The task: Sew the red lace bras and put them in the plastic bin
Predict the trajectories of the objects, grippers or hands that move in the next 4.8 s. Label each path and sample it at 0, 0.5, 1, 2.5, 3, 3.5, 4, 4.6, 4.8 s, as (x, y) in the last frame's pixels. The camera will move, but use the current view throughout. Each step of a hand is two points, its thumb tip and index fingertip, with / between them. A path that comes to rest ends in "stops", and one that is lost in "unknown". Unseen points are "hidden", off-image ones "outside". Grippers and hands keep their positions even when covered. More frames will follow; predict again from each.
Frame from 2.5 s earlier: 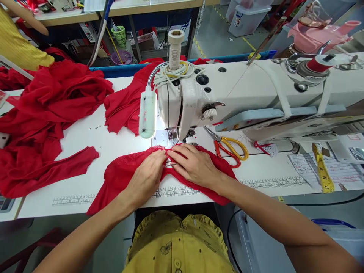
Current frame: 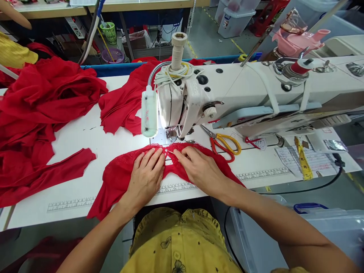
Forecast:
red lace bra: (168, 165) (168, 164) (169, 164) (169, 164) (169, 164) (168, 166) (154, 214) (159, 215) (158, 217)
thin metal awl: (172, 153) (172, 155) (173, 155) (177, 154) (178, 154) (179, 169) (181, 172) (185, 178) (181, 175)
left hand: (161, 167)/(166, 155) (161, 167)/(166, 155) (162, 167)/(166, 154) (159, 160)/(166, 152) (159, 161)/(165, 152) (160, 159)/(161, 145) (162, 176)/(151, 176) (161, 188)/(163, 179) (160, 184)/(163, 183)
right hand: (187, 160)/(175, 151) (182, 162)/(174, 156) (180, 162)/(172, 153) (186, 155)/(180, 150) (184, 150)/(180, 145) (190, 157)/(188, 159) (172, 201)/(154, 195) (169, 180)/(173, 183) (167, 187)/(169, 182)

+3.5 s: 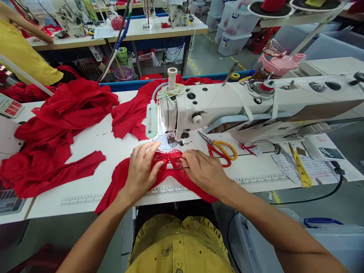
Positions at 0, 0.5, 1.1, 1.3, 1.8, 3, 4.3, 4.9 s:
red lace bra: (168, 165) (154, 202) (158, 205) (157, 206) (156, 205) (160, 200) (143, 198) (126, 136)
thin metal awl: (177, 168) (179, 170) (181, 173) (178, 170) (181, 167) (184, 163) (175, 173) (182, 169)
left hand: (161, 160)/(163, 148) (162, 172)/(153, 172) (161, 181)/(163, 174) (160, 177)/(163, 179) (165, 180)/(168, 180) (170, 176)/(172, 181) (147, 171)/(142, 173) (156, 146)/(152, 149)
right hand: (187, 158)/(185, 160) (169, 190)/(155, 183) (167, 175)/(171, 179) (165, 179)/(168, 178) (167, 181)/(172, 181) (173, 175)/(176, 177) (163, 186)/(162, 182) (179, 174)/(178, 179)

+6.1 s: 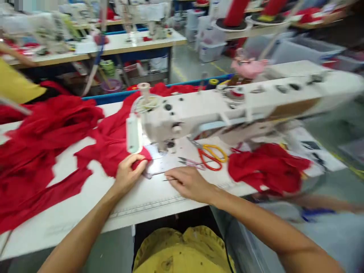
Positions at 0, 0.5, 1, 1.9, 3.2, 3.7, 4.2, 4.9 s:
red lace bra: (117, 152) (111, 154) (112, 155) (111, 156) (113, 156) (112, 155) (113, 159) (115, 153)
thin metal awl: (169, 180) (152, 160) (155, 158) (153, 158) (154, 158) (150, 165) (158, 176) (159, 173)
left hand: (146, 160)/(145, 163) (144, 164)/(145, 168) (145, 166)/(146, 171) (145, 168)/(146, 172) (145, 168)/(145, 173) (143, 165)/(145, 167) (150, 180)/(151, 170) (148, 167)/(153, 165)
right hand: (169, 178)/(165, 179) (147, 163)/(143, 161) (147, 166)/(147, 167) (147, 167)/(149, 169) (147, 167)/(148, 169) (150, 164)/(149, 168) (160, 168)/(158, 169) (167, 163)/(159, 162)

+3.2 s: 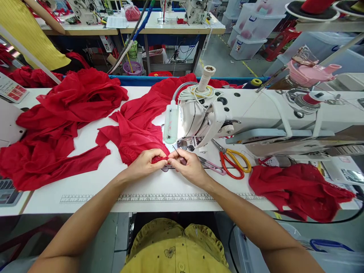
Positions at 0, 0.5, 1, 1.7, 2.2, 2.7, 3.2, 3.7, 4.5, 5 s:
red lace bra: (136, 141) (135, 140) (135, 144) (137, 138) (137, 135) (136, 135) (136, 135) (136, 134) (135, 134) (134, 127)
thin metal awl: (177, 152) (172, 159) (177, 171) (177, 168) hidden hidden hidden hidden (195, 160) (188, 172)
left hand: (166, 161)/(165, 165) (164, 157)/(165, 159) (170, 174)/(171, 164) (167, 160)/(171, 159) (173, 153)/(174, 155) (168, 154)/(178, 151) (169, 155)/(178, 152) (166, 152)/(177, 149) (167, 150)/(176, 147) (155, 140)/(155, 144)
right hand: (169, 160)/(169, 162) (172, 157)/(170, 161) (180, 163)/(177, 164) (187, 160)/(178, 156) (194, 157)/(180, 150) (193, 157)/(180, 151) (188, 157)/(179, 150) (189, 157)/(183, 152) (200, 150)/(197, 155) (185, 162)/(182, 162)

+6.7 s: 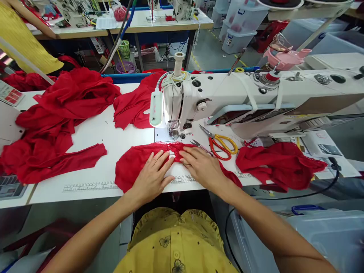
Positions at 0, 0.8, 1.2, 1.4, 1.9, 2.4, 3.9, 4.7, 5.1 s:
red lace bra: (169, 158) (170, 154) (171, 153) (172, 151) (171, 148) (171, 146) (169, 154) (170, 158) (170, 161)
left hand: (171, 174)/(174, 157) (175, 168)/(172, 151) (177, 168)/(172, 150) (174, 161)/(173, 150) (170, 159)/(172, 150) (170, 159)/(170, 146) (169, 166)/(166, 148) (169, 170)/(166, 149) (169, 171)/(167, 151)
right hand: (185, 161)/(181, 153) (177, 157)/(173, 155) (179, 157)/(174, 153) (178, 156)/(173, 153) (175, 157)/(174, 149) (174, 158)/(174, 146) (173, 167)/(171, 151) (174, 174)/(171, 152) (177, 177)/(173, 155)

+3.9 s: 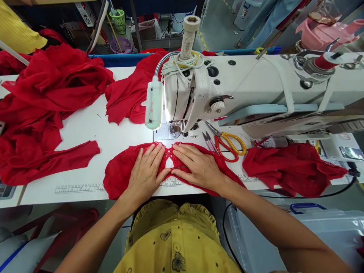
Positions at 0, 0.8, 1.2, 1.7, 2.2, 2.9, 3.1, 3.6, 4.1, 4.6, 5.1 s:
red lace bra: (169, 161) (169, 165) (170, 171) (303, 256) outside outside outside outside outside stops
red lace bra: (292, 168) (292, 168) (292, 168) (292, 168) (292, 168) (292, 168) (292, 168) (292, 168) (292, 168) (323, 179) (248, 213)
right hand: (173, 170)/(172, 152) (174, 178)/(171, 153) (177, 182)/(174, 157) (228, 214)/(210, 198) unknown

